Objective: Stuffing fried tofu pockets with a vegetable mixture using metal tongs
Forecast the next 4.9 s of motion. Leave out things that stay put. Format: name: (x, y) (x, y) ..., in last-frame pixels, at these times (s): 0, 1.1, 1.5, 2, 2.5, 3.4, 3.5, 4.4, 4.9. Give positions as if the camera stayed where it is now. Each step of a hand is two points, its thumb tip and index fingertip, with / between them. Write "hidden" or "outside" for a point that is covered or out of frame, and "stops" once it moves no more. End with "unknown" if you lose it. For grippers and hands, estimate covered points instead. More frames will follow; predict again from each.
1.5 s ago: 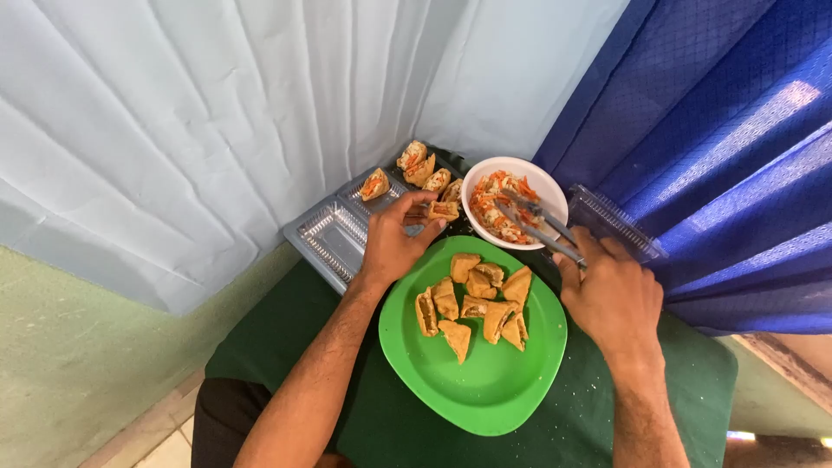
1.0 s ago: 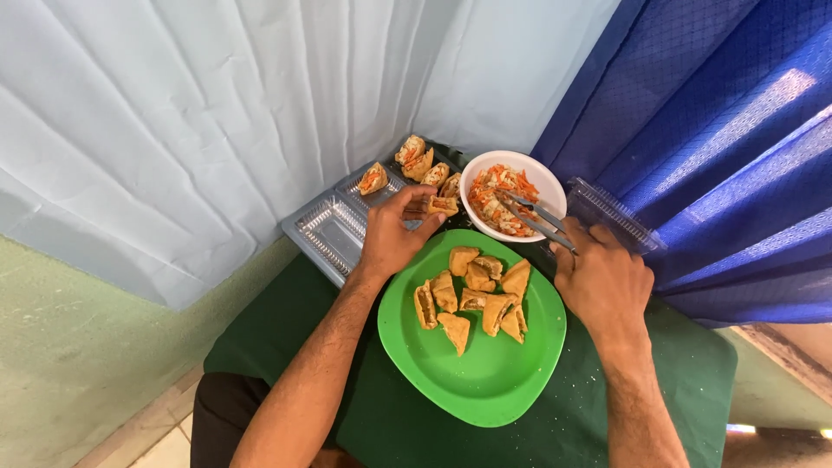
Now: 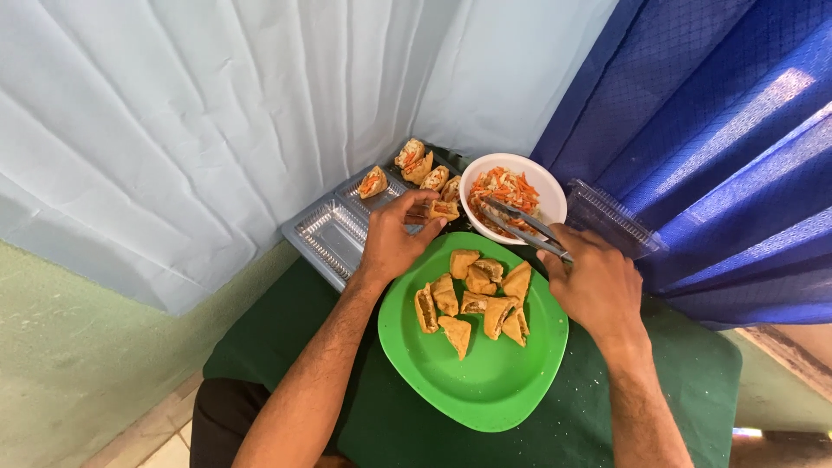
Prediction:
metal tongs: (528, 229) (548, 223) (538, 225) (522, 224) (528, 222) (520, 223) (518, 223) (508, 216) (558, 206)
fried tofu pocket: (443, 209) (443, 205) (445, 205) (444, 207) (445, 206) (443, 204) (442, 204) (436, 197) (432, 189)
left hand: (441, 223)/(435, 196) (438, 219)/(431, 192) (435, 223)/(434, 194) (438, 225)/(436, 195) (438, 223)/(436, 194) (439, 222)/(435, 194) (439, 221)/(435, 194) (436, 214)/(430, 186) (415, 192)/(414, 180)
right hand: (548, 261)/(553, 232) (574, 255)/(576, 228) (575, 258)/(572, 222) (554, 258)/(553, 218) (561, 259)/(561, 215) (552, 261)/(552, 217) (550, 261)/(551, 217) (550, 256)/(555, 210) (587, 245)/(600, 204)

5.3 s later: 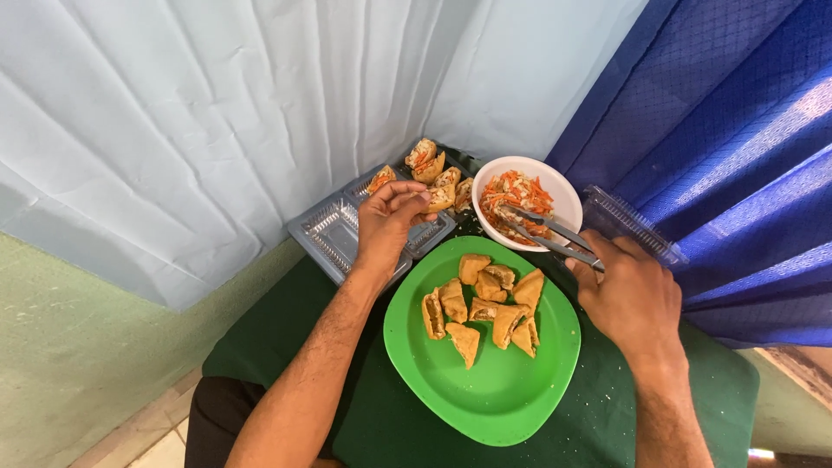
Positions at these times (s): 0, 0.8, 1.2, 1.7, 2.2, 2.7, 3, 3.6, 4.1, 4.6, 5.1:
metal tongs: (551, 235) (573, 225) (542, 233) (524, 234) (551, 226) (555, 233) (557, 233) (553, 234) (552, 226) (565, 219) (567, 222)
fried tofu pocket: (441, 198) (446, 204) (447, 205) (449, 208) (454, 205) (447, 212) (445, 212) (442, 218) (440, 218) (440, 219) (440, 206)
left hand: (424, 199)/(423, 189) (431, 207)/(430, 196) (430, 197)/(436, 193) (433, 198)/(440, 194) (440, 205)/(439, 197) (436, 216)/(432, 203) (434, 214)/(430, 201) (432, 219)/(427, 208) (431, 216)/(428, 203) (429, 217)/(425, 208) (427, 209)/(423, 203)
right hand: (581, 269)/(590, 236) (605, 257)/(611, 230) (578, 268)/(580, 227) (559, 275)/(564, 231) (588, 267)/(598, 224) (585, 267)/(596, 238) (586, 267)/(599, 236) (582, 267)/(584, 234) (579, 265)/(586, 235) (594, 262)/(610, 222) (593, 263)/(612, 226)

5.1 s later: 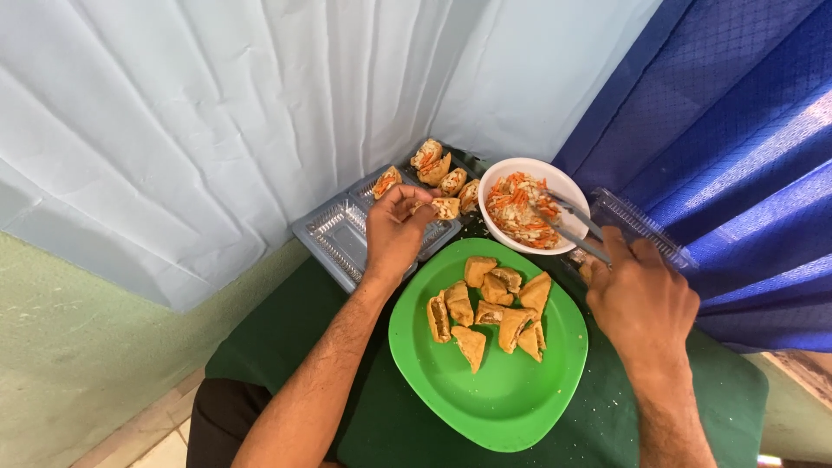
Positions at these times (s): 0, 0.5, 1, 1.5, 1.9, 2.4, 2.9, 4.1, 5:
metal tongs: (573, 225) (554, 235) (556, 230) (555, 231) (522, 236) (547, 225) (550, 224) (559, 222) (588, 228)
left hand: (431, 211)/(428, 205) (433, 212)/(432, 203) (433, 209)/(436, 200) (432, 207)/(440, 200) (435, 204)/(444, 201) (438, 205)/(442, 199) (435, 203)/(441, 203) (433, 212)/(433, 203) (438, 208)/(430, 203)
right hand: (599, 267)/(619, 229) (584, 270)/(595, 240) (588, 262)/(598, 236) (597, 271)/(601, 231) (559, 275)/(562, 235) (585, 264)/(595, 224) (586, 266)/(598, 224) (595, 265)/(609, 223) (623, 267)/(635, 232)

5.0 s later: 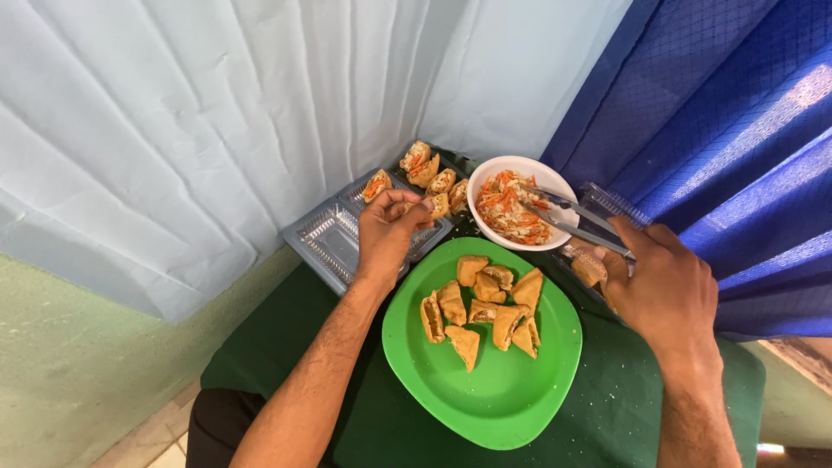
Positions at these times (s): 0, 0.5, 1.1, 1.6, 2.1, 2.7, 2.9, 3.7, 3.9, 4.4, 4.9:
metal tongs: (576, 221) (574, 224) (571, 226) (567, 224) (543, 230) (524, 234) (525, 230) (563, 215) (560, 217) (548, 219) (544, 217)
left hand: (426, 208)/(418, 203) (426, 209)/(415, 203) (421, 204)/(420, 199) (421, 209)/(428, 194) (424, 203)/(434, 195) (424, 204)/(437, 198) (424, 204)/(436, 197) (429, 207)/(430, 194) (428, 207)/(425, 195) stops
right hand: (611, 259)/(622, 223) (608, 266)/(620, 228) (601, 267)/(617, 228) (605, 258)/(611, 226) (586, 265)/(586, 228) (559, 272)/(563, 231) (562, 270)/(566, 228) (597, 253)/(612, 218) (594, 254)/(608, 222) (591, 258)/(588, 218) (580, 249)/(579, 225)

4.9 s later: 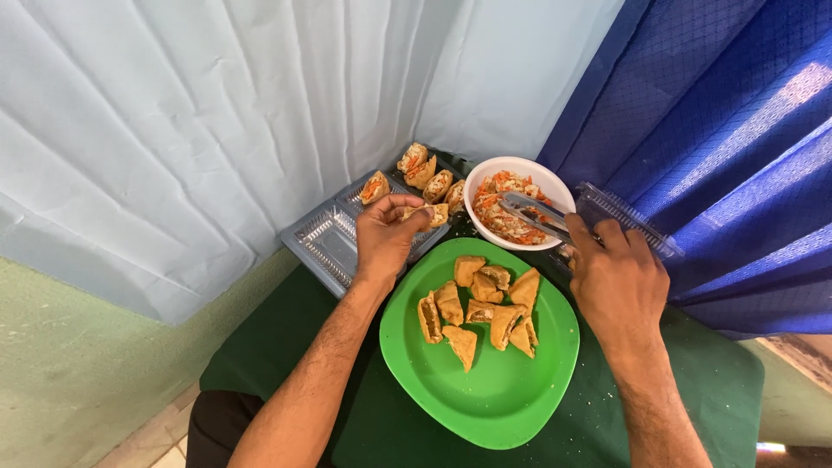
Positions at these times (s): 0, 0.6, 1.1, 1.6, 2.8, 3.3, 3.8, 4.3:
metal tongs: (541, 217) (539, 218) (546, 216) (579, 223) (570, 199) (536, 214) stops
fried tofu pocket: (432, 216) (436, 221) (448, 216) (458, 213) (480, 190) (474, 194) stops
left hand: (436, 216)/(422, 201) (438, 220)/(428, 207) (440, 216)/(437, 202) (452, 234)/(454, 199) (477, 208)/(463, 168) (473, 211)/(459, 172) stops
right hand: (577, 249)/(576, 226) (578, 243)/(569, 225) (586, 250)/(586, 222) (632, 265)/(636, 219) (613, 252)/(621, 195) (594, 262)/(584, 220) (593, 257)/(590, 215) (594, 257)/(590, 216)

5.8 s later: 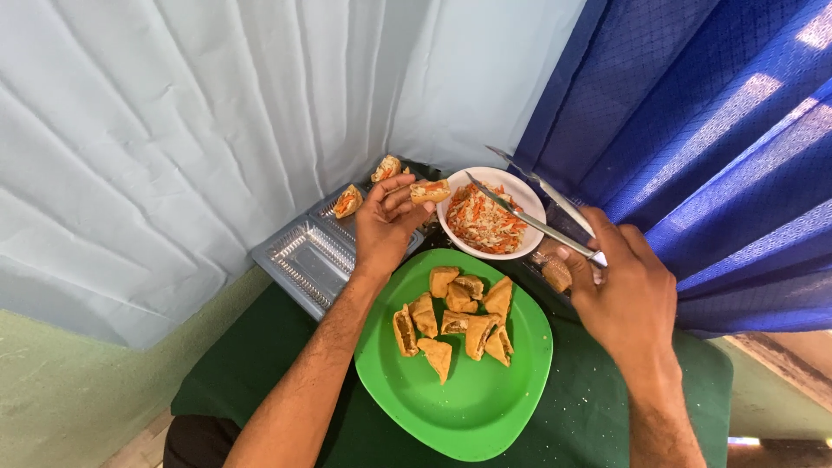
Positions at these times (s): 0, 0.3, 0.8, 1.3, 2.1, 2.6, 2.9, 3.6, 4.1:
metal tongs: (541, 208) (521, 233) (512, 235) (511, 228) (529, 221) (509, 227) (519, 223) (533, 215) (541, 223)
left hand: (435, 205)/(415, 179) (432, 204)/(411, 181) (430, 205)/(411, 182) (430, 207)/(413, 186) (431, 218)/(421, 190) (433, 223)/(428, 195) (432, 222)/(425, 193) (414, 204)/(412, 196) (406, 200)/(404, 193)
right hand: (565, 250)/(583, 211) (548, 268)/(555, 239) (530, 264)/(546, 244) (532, 262)/(546, 241) (566, 253)/(575, 224) (556, 270)/(559, 231) (563, 265)/(574, 224) (572, 257)/(586, 218) (574, 260)/(589, 226)

